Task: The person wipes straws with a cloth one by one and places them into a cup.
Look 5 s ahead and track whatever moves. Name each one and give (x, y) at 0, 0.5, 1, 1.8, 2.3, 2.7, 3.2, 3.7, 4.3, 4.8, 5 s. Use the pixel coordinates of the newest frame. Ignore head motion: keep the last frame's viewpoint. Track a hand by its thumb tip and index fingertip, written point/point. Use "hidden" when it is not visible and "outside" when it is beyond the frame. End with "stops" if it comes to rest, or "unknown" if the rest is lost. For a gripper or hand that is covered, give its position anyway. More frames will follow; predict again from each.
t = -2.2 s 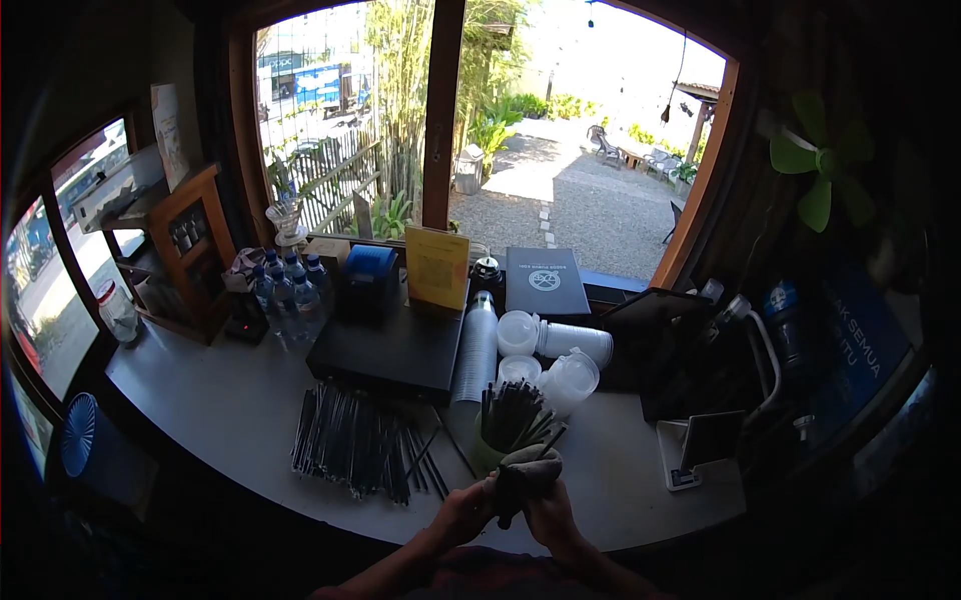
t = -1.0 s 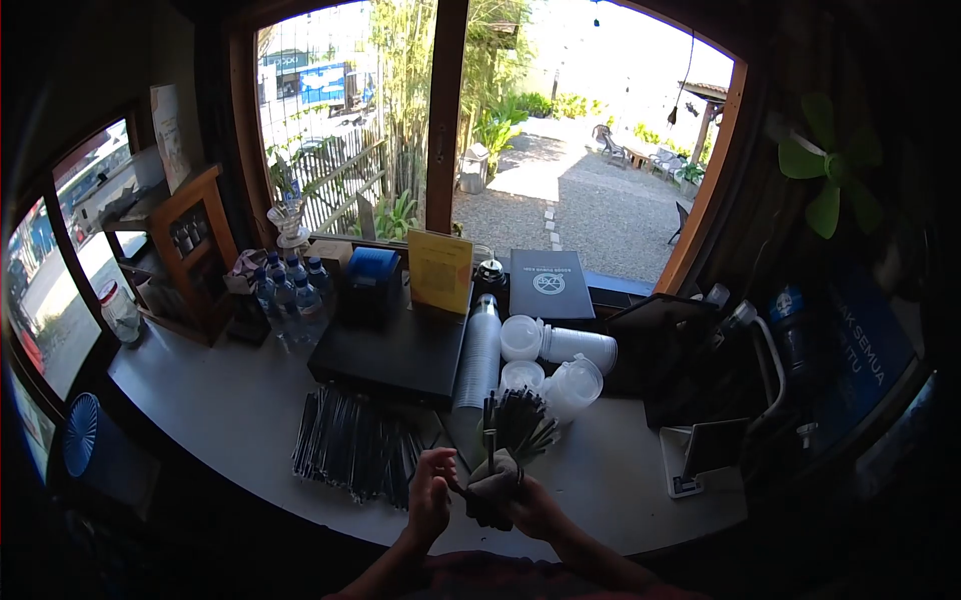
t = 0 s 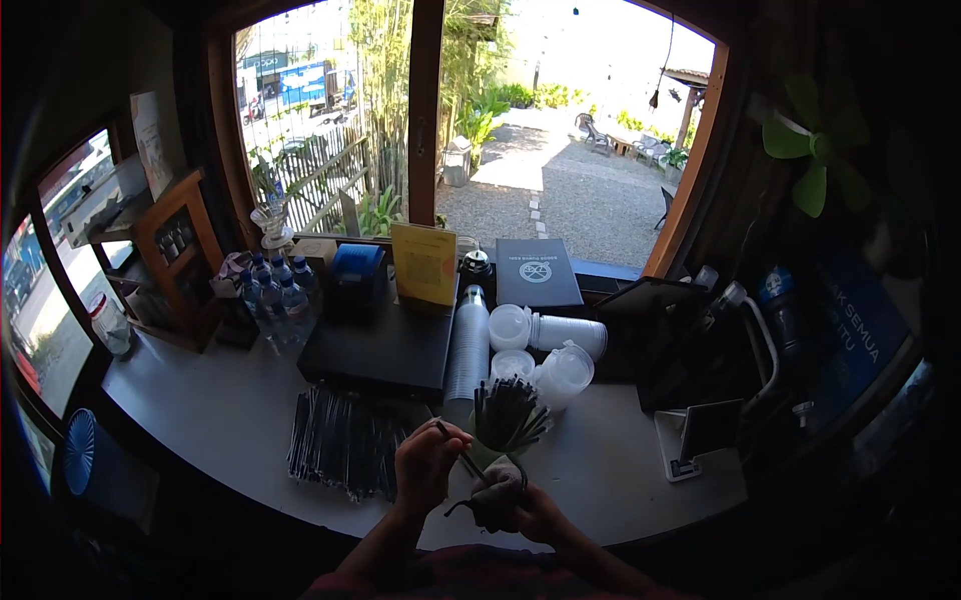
grey cloth: (497, 496) (516, 506) (517, 507) (551, 473) (557, 471) (546, 471) (540, 474) (519, 478) (552, 456) (523, 468) (538, 458)
dark metal straw: (463, 453) (452, 395) (491, 403) hidden hidden hidden hidden hidden hidden hidden hidden
dark metal straw: (446, 446) (446, 446) (446, 446) (446, 446) (438, 447) (452, 454) (446, 461) (393, 423) (516, 505) (520, 473) (513, 485)
left hand: (461, 439)/(465, 441) (438, 386)/(427, 375) (489, 411)/(490, 393) (446, 480)/(439, 467) (465, 476)/(457, 467) (454, 483)/(446, 473) (453, 485)/(441, 479) (422, 472)/(411, 470) (503, 513)/(502, 510) (506, 501)/(501, 507) (498, 496)/(496, 514)
right hand: (493, 502)/(481, 497) (513, 505)/(504, 512) (514, 507)/(507, 506) (552, 469)/(539, 470) (556, 463)/(546, 464) (549, 472)/(538, 464) (543, 473)/(534, 467) (526, 481)/(512, 484) (551, 460)/(539, 460) (523, 475)/(514, 476) (540, 453)/(528, 449)

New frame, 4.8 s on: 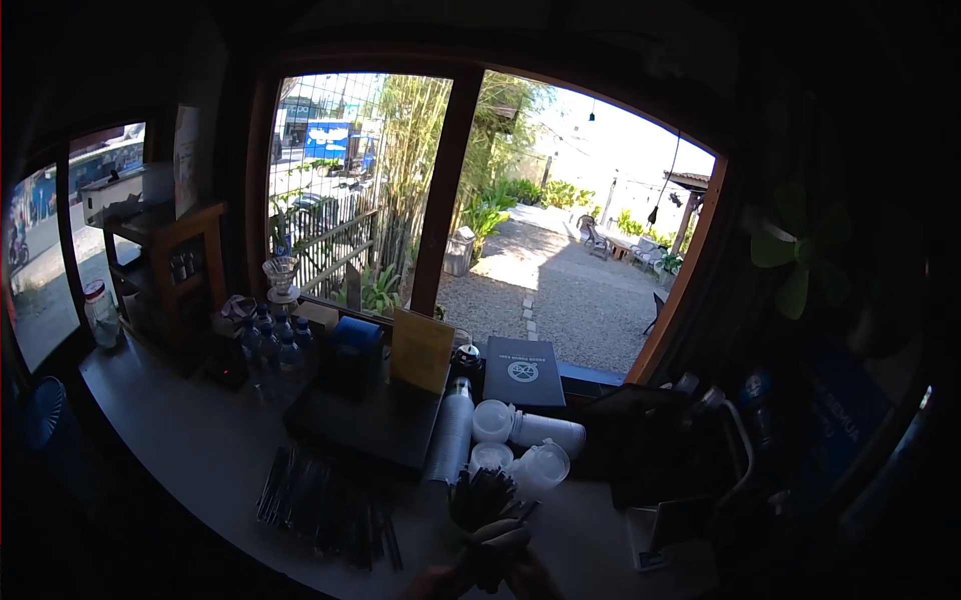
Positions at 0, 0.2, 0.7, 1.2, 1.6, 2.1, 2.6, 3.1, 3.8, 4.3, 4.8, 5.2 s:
grey cloth: (495, 547) (511, 539) (528, 531) (521, 533) (532, 532) (446, 581) (494, 557) (605, 522) (538, 533) (544, 532) (520, 543) (479, 567)
dark metal straw: (503, 537) (504, 546) (501, 555) (493, 554) (567, 504) (441, 554) (449, 544) (516, 546) (522, 542) (491, 545) (449, 527) (451, 486)
left hand: (476, 575)/(470, 580) (468, 570)/(464, 587) (467, 575)/(462, 594) (469, 568)/(465, 577) (462, 579)/(465, 580) (438, 539)/(446, 543) (416, 528)/(425, 527) (448, 562)/(449, 558) (479, 574)/(480, 566) (451, 560)/(450, 552) (404, 522)/(407, 512) (419, 464)/(424, 456)
right hand: (494, 553)/(485, 553) (513, 534)/(502, 530) (538, 527)/(510, 522) (522, 532)/(512, 524) (541, 524)/(528, 517) (458, 579)/(450, 577) (489, 568)/(481, 559) (619, 512)/(609, 504) (543, 525)/(532, 520) (557, 522)/(546, 513) (529, 533)/(521, 523) (479, 569)/(471, 561)

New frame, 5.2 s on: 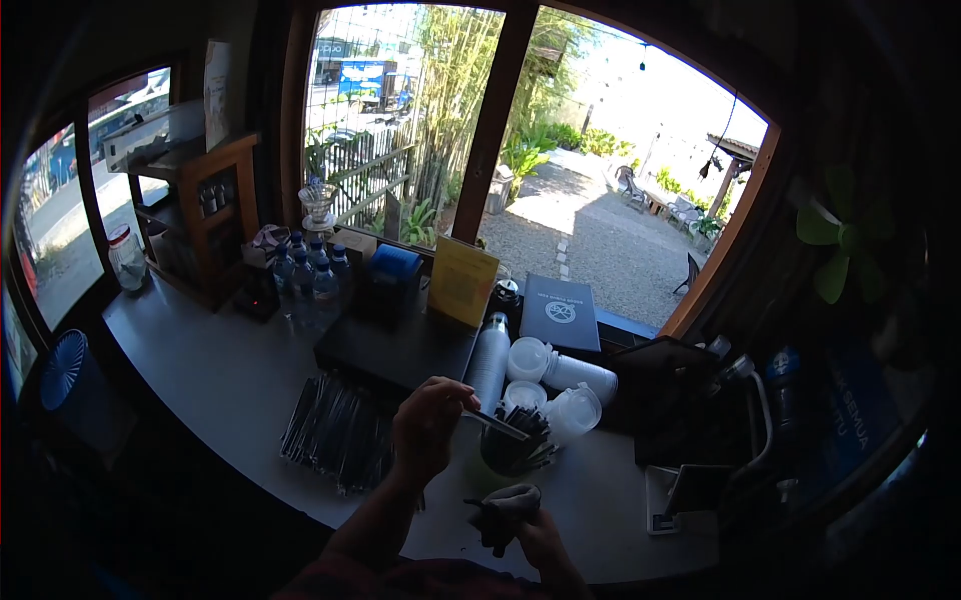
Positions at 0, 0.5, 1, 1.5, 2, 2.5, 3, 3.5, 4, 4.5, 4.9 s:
grey cloth: (506, 513) (510, 517) (519, 509) (508, 510) (507, 523) (506, 507) (523, 504) (518, 506) (520, 505) (547, 495) (567, 492)
dark metal straw: (493, 423) (520, 430) hidden hidden hidden hidden hidden hidden hidden hidden hidden
dark metal straw: hidden hidden hidden (435, 453) (441, 449) (528, 492) (544, 490) (542, 489) (538, 491) (541, 494) (505, 493)
left hand: (464, 398)/(471, 389) (523, 430)/(523, 416) (456, 471)/(442, 463) (425, 488)/(426, 480) (424, 482)/(421, 467) (488, 525)/(488, 526) (497, 519)/(494, 521) (500, 523)/(496, 526) (492, 521)/(486, 524) (496, 522)/(492, 526) (465, 496)/(459, 498)
right hand: (506, 515)/(498, 505) (513, 514)/(505, 510) (519, 507)/(509, 500) (509, 508)/(499, 502) (505, 532)/(486, 529) (508, 510)/(503, 497) (516, 507)/(516, 491) (511, 509)/(512, 494) (521, 505)/(516, 493) (546, 494)/(542, 480) (574, 485)/(567, 470)

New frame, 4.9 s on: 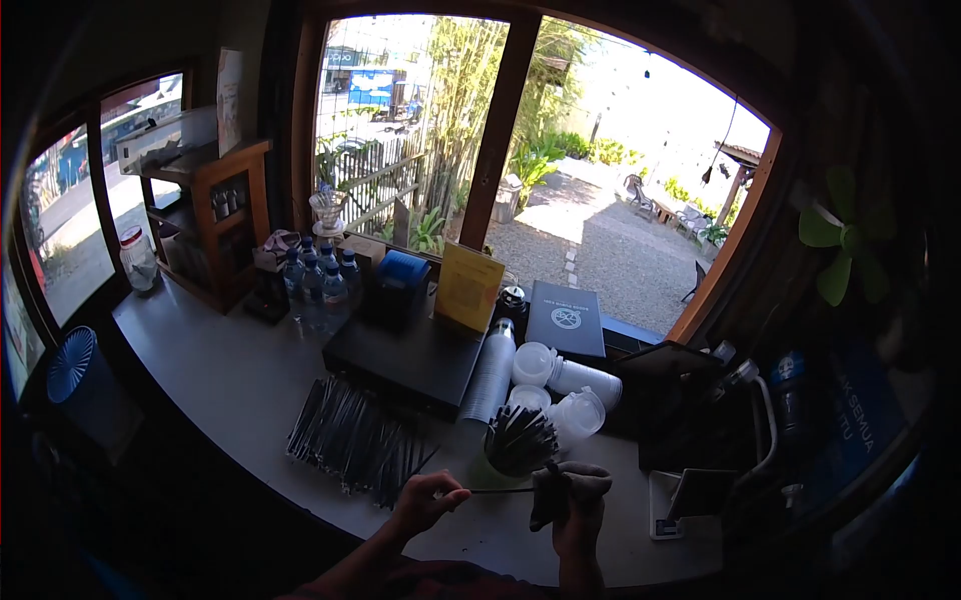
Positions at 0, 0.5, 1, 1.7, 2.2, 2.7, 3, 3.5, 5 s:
grey cloth: (566, 490) (513, 515) (519, 499) (565, 484) (566, 488) (620, 479) (543, 498) (522, 498) (527, 495)
dark metal straw: (506, 490) (457, 467) (520, 480) (535, 499) (539, 499) (548, 498) (532, 476) (528, 484) (540, 474)
left hand: (467, 494)/(460, 496) (493, 493)/(496, 493) (498, 504)/(502, 512) (507, 516)/(504, 533) (511, 517)/(509, 537) (503, 513)/(507, 533) (498, 505)/(510, 505) (500, 510)/(501, 506) (496, 516)/(497, 516)
right hand: (574, 483)/(567, 469) (506, 515)/(502, 505) (510, 506)/(506, 490) (553, 478)/(559, 472) (558, 481)/(559, 475) (621, 470)/(620, 459) (532, 509)/(524, 493) (517, 499)/(511, 489) (516, 493)/(512, 491)

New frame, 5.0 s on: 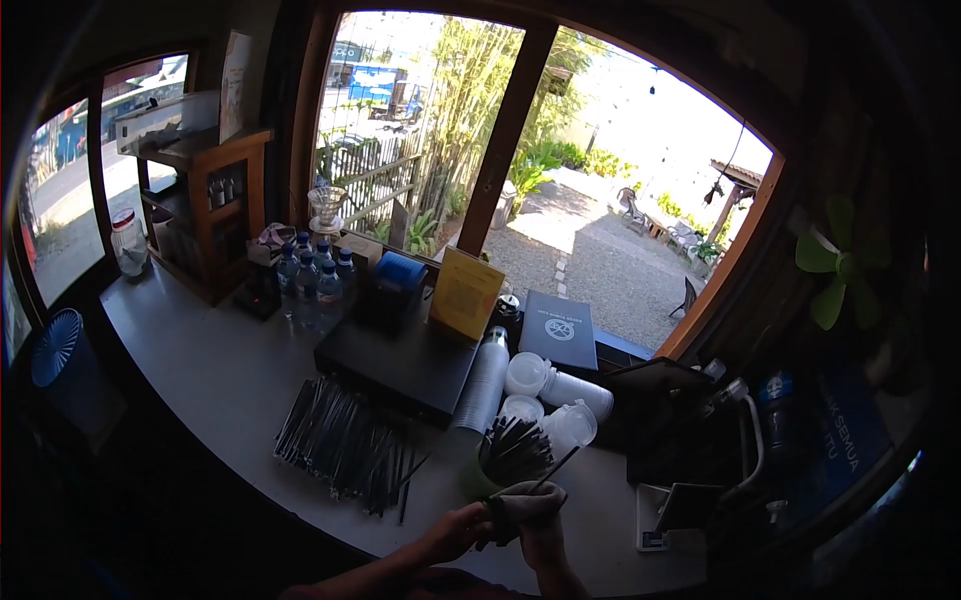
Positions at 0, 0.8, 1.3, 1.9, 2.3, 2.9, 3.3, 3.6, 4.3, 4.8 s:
grey cloth: (524, 507) (491, 537) (495, 534) (503, 535) (498, 529) (503, 523) (505, 520) (541, 502) (517, 523) (560, 510)
dark metal straw: (536, 486) (480, 401) (517, 441) hidden hidden hidden hidden hidden hidden hidden
dark metal straw: (410, 474) (410, 474) (410, 474) (420, 475) (426, 476) (497, 514) (527, 496) (530, 503) (537, 507) (545, 513)
left hand: (490, 527)/(491, 527) (480, 400)/(473, 377) (521, 453)/(534, 428) (438, 455)/(429, 443) (427, 486)/(417, 476) (484, 532)/(485, 523) (479, 528)/(482, 523) (479, 530)/(479, 529) (483, 530)/(488, 531) (490, 541)/(489, 547)
right hand: (514, 505)/(508, 503) (476, 539)/(473, 533) (490, 535)/(482, 528) (496, 539)/(490, 529) (495, 528)/(489, 519) (496, 520)/(492, 508) (502, 514)/(502, 502) (536, 492)/(541, 485) (510, 517)/(499, 513) (557, 504)/(552, 495)

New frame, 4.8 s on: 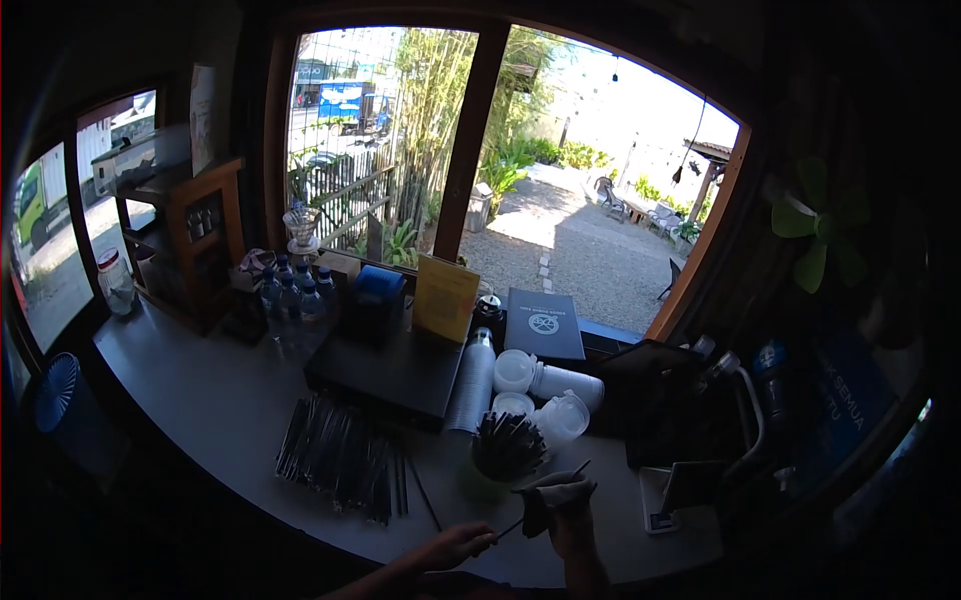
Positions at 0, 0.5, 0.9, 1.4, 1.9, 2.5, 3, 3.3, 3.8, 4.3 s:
grey cloth: (556, 499) (541, 499) (547, 495) (566, 483) (542, 493) (554, 489) (512, 512) (509, 510) (523, 502) (556, 489)
dark metal straw: (541, 504) (531, 496) (537, 491) (533, 504) (534, 485) (490, 490) (444, 475) (424, 451) (510, 515) (520, 507)
left hand: (492, 537)/(493, 544) (486, 537)/(486, 542) (491, 533)/(487, 540) (495, 534)/(492, 543) (489, 527)/(489, 532) (444, 497)/(442, 502) (489, 497)/(490, 491) (460, 474)/(474, 481) (494, 529)/(499, 537) (497, 524)/(505, 534)
right hand: (551, 494)/(546, 486) (534, 495)/(528, 486) (537, 489)/(533, 482) (560, 479)/(557, 473) (534, 489)/(527, 485) (551, 478)/(542, 475) (504, 507)/(502, 498) (501, 507)/(491, 499) (518, 495)/(511, 485) (554, 475)/(541, 474)

